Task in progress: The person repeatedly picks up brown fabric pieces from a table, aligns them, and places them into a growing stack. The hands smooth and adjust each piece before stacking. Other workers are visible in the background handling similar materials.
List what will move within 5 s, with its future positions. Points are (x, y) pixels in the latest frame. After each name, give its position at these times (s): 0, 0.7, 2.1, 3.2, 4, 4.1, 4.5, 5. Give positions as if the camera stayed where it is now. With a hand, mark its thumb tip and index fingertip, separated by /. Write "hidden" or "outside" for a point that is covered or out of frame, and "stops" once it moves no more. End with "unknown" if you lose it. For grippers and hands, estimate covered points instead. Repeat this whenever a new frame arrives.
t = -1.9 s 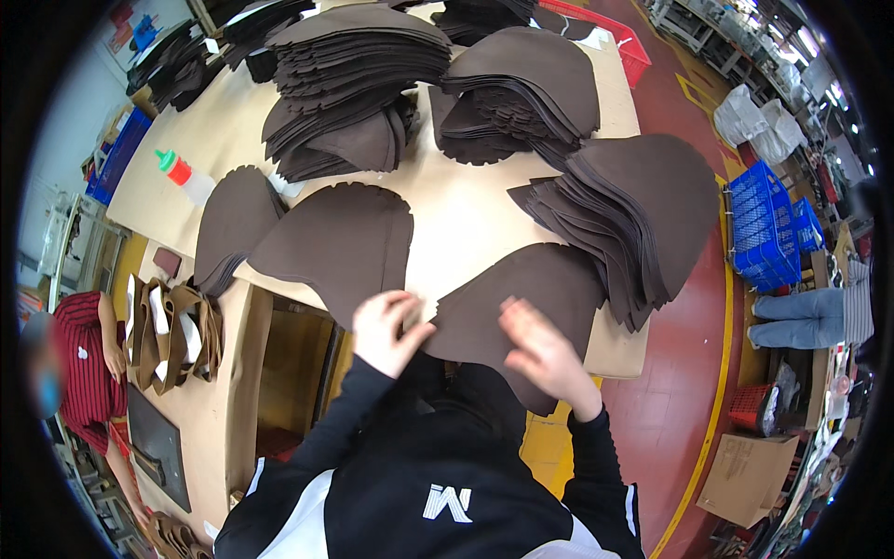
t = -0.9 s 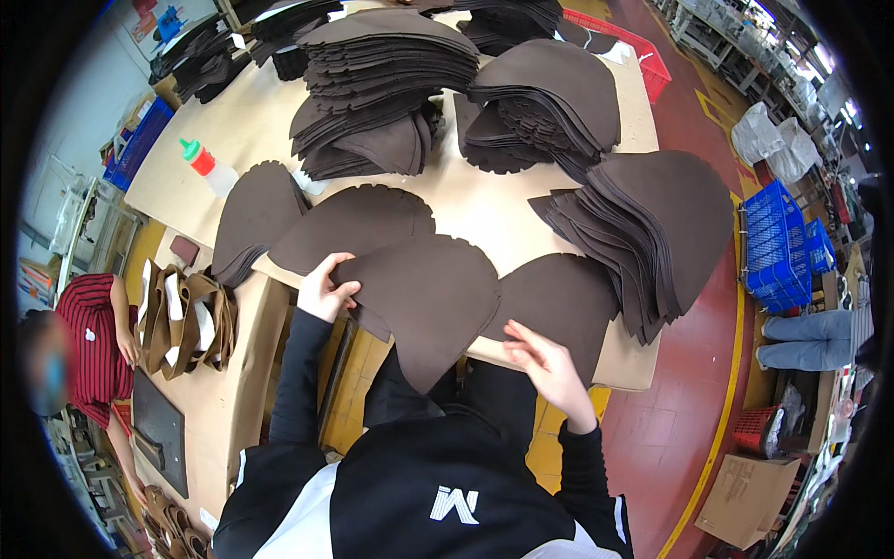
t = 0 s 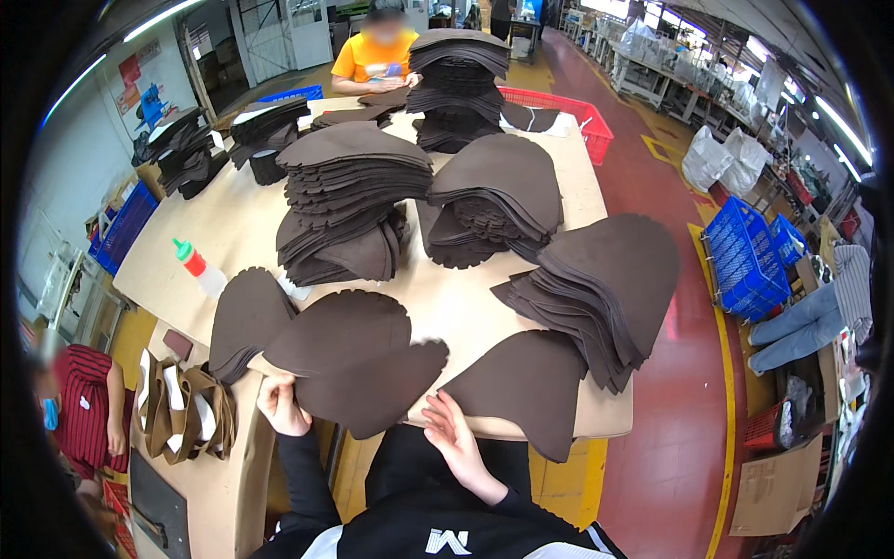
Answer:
brown fabric piece: (374, 389) (358, 351) hidden hidden hidden hidden hidden hidden
brown fabric piece: (528, 384) (523, 373) (371, 342) hidden hidden hidden hidden hidden
brown fabric piece: hidden hidden hidden (512, 391) (365, 339) stops
brown fabric piece: hidden hidden hidden hidden (519, 386) (519, 386) (516, 386) (433, 341)
left hand: (283, 384)/(285, 383) (289, 356)/(283, 344) (303, 355)/(287, 331) (457, 395)/(453, 381) (447, 423)/(449, 382) (450, 422)/(451, 380) (449, 419)/(444, 384) (354, 347)/(356, 330)
right hand: (427, 431)/(439, 393) (570, 390)/(581, 375) (509, 391)/(515, 350) (549, 388)/(545, 371) (471, 452)/(478, 400) (473, 470)/(467, 424) (489, 462)/(484, 423) (586, 399)/(583, 376)

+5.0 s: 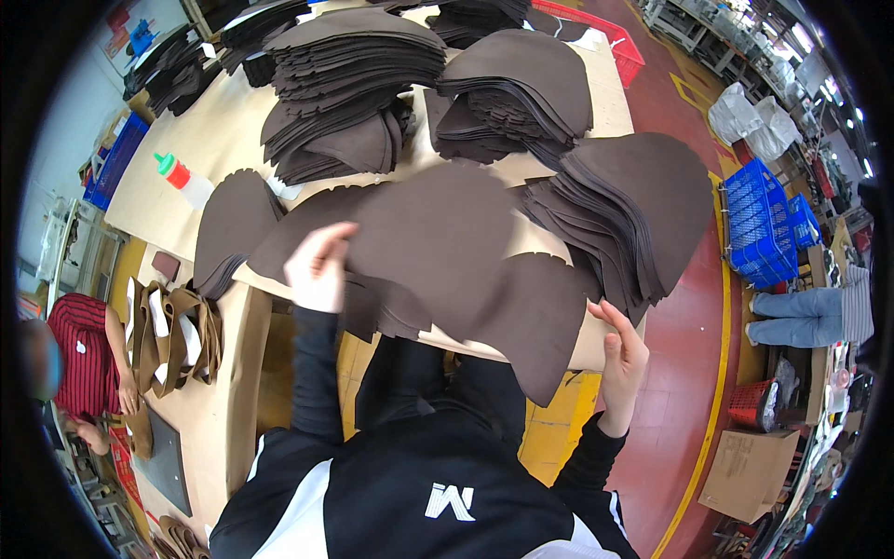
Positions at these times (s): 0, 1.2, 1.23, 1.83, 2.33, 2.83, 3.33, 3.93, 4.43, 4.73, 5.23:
brown fabric piece: (436, 243) (345, 241) (345, 241) hidden hidden hidden hidden hidden hidden hidden hidden
brown fabric piece: (539, 316) (534, 335) (532, 335) (363, 242) (357, 241) (357, 241) hidden hidden hidden hidden hidden
brown fabric piece: hidden hidden hidden (523, 301) (528, 295) (533, 320) (356, 252) hidden hidden hidden hidden
thin stack of brown fabric pieces: hidden hidden hidden hidden hidden hidden (361, 256) (397, 311) (404, 340) (432, 293) (497, 280)
left hand: (346, 248)/(349, 228) (481, 323)/(483, 302) (482, 323)/(481, 302) (317, 249)/(302, 219) (454, 320)/(453, 278) (475, 317)/(492, 292) (316, 222)/(300, 195) (355, 279)/(346, 258) (370, 347)/(360, 318) (404, 329)/(393, 285) (448, 286)/(440, 244)
right hand: (602, 330)/(601, 304) (581, 353)/(597, 325) (580, 352)/(596, 325) (582, 299)/(592, 275) (469, 372)/(474, 322) (563, 336)/(599, 298) (405, 339)/(420, 287) (487, 362)/(515, 326) (481, 349)/(496, 307) (510, 337)/(545, 269) (538, 309)/(567, 266)

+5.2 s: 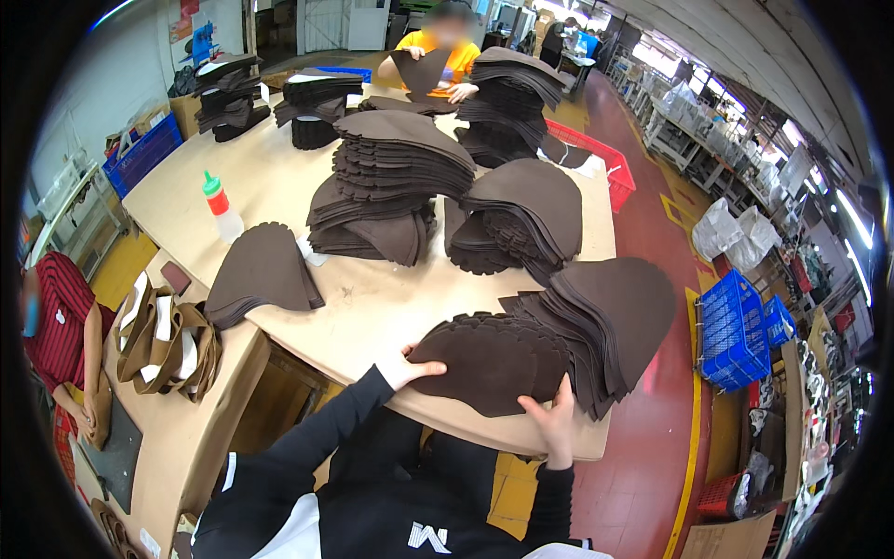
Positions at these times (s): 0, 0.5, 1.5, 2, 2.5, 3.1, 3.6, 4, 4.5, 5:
thin stack of brown fabric pieces: (492, 363) (468, 388) (636, 292) (619, 294) stops
thick stack of brown fabric pieces: (528, 201) (528, 201) (528, 201) (528, 201) (527, 197) (522, 195) (487, 293) (417, 402) (469, 365) (485, 360)
left hand: (442, 369)/(439, 334) (430, 380)/(437, 351) (431, 369)/(438, 347) (410, 371)/(418, 364) (427, 386)/(436, 380) (430, 386)/(436, 382) (387, 360)/(374, 327) (393, 338)/(401, 327) (426, 394)/(414, 329) (443, 379)/(442, 333)
right hand: (517, 397)/(544, 364) (505, 413)/(515, 385) (656, 333)/(672, 318) (612, 302)/(630, 276) (538, 257)/(577, 206) (550, 209)/(547, 213) (497, 358)/(523, 321) (490, 447)/(472, 410) (489, 406)/(524, 379) (504, 394)/(545, 367)

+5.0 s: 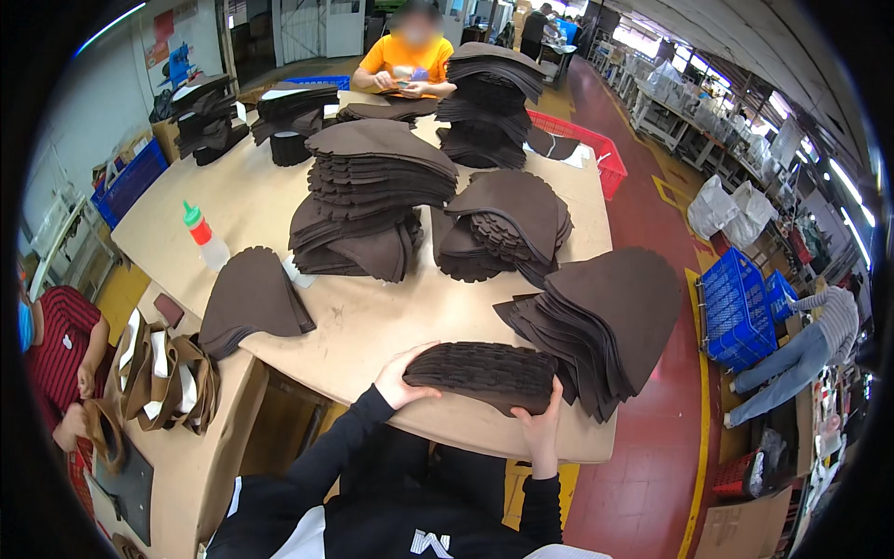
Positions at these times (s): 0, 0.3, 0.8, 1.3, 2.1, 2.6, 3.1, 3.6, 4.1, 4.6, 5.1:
thick stack of brown fabric pieces: (482, 375) (493, 376) (498, 397) stops
brown fabric piece: hidden hidden hidden (480, 397) (492, 392) (490, 391) (356, 342) (356, 342) hidden hidden hidden
brown fabric piece: hidden hidden hidden hidden hidden hidden (476, 398) (486, 392) (353, 345) stops
left hand: (442, 392)/(438, 346) (443, 402)/(438, 353) (450, 388)/(432, 374) (425, 418)/(416, 392) (419, 406)/(417, 390) (407, 398)/(410, 383) (347, 374)/(342, 350) (437, 411)/(426, 394) (288, 344)/(279, 321) (435, 413)/(423, 378) (414, 390)/(407, 379)
right hand: (506, 402)/(546, 372) (515, 418)/(544, 394) (533, 440)/(542, 431) (485, 393)/(505, 348) (440, 491)/(429, 437) (455, 485)/(441, 440) (477, 412)/(489, 363) (497, 447)/(499, 396) (464, 423)/(472, 375) (497, 414)/(511, 368) (478, 475)/(468, 429)

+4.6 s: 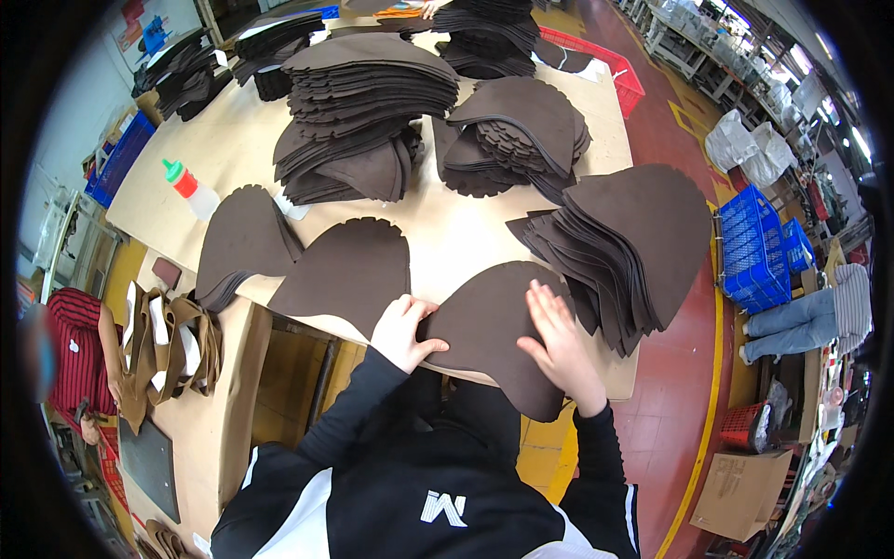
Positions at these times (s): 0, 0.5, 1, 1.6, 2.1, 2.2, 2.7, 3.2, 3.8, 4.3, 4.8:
brown fabric piece: (497, 324) (499, 317) (352, 268) (352, 268) hidden hidden hidden hidden hidden hidden hidden
brown fabric piece: hidden hidden (506, 321) (506, 328) (393, 271) (357, 272) (353, 267) (353, 267) hidden hidden hidden
brown fabric piece: hidden hidden hidden hidden (508, 328) (508, 328) (499, 325) (499, 323) (361, 270) (361, 270) hidden
brown fabric piece: hidden hidden hidden hidden hidden hidden hidden hidden (509, 326) (511, 326) (360, 266)
left hand: (447, 346)/(433, 308) (423, 322)/(415, 310) (375, 308)/(366, 284) (430, 336)/(424, 324) (314, 260)/(314, 253) (291, 276)/(284, 260) (448, 351)/(430, 318) (438, 307)/(431, 299) (339, 291)/(333, 273) (454, 349)/(445, 324) (294, 272)/(282, 246)
right hand: (514, 347)/(529, 295) (493, 418)/(482, 366) (470, 397)/(474, 345) (462, 443)/(449, 398) (501, 323)/(509, 281) (476, 369)/(483, 317) (502, 371)/(514, 318) (535, 343)/(536, 290) (472, 437)/(450, 390) (489, 464)/(466, 419) (482, 350)/(493, 297)

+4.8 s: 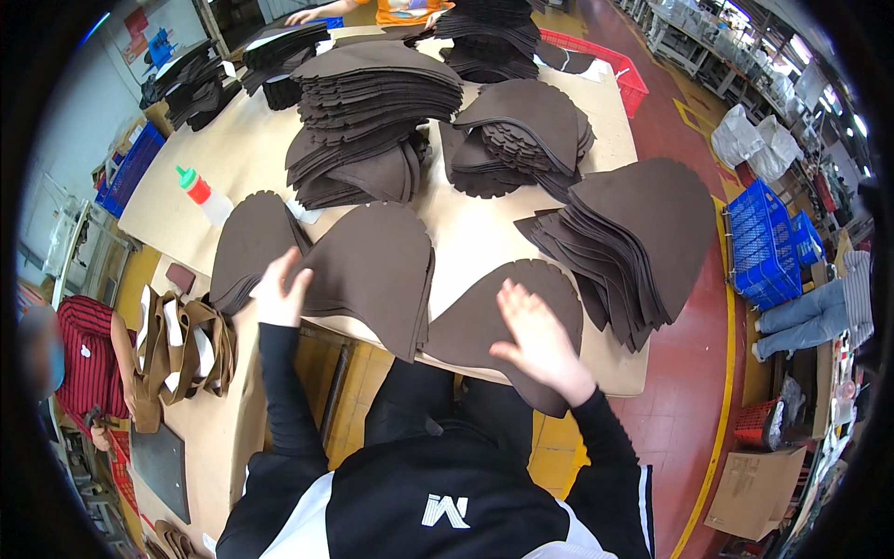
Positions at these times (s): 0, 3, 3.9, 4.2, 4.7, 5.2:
brown fabric piece: hidden (510, 324) (368, 273) (368, 273) hidden hidden
brown fabric piece: hidden hidden (504, 324) (518, 320) (363, 273) (363, 273)
left hand: (307, 274)/(294, 249) (462, 335)/(451, 305) (307, 272)/(295, 247) (453, 350)/(443, 317) (386, 352)/(400, 327) (422, 353)/(432, 338)
right hand: (493, 347)/(503, 295) (525, 317)/(534, 266) (507, 341)/(517, 285) (485, 437)/(466, 386) (523, 365)/(520, 318) (546, 341)/(544, 299)

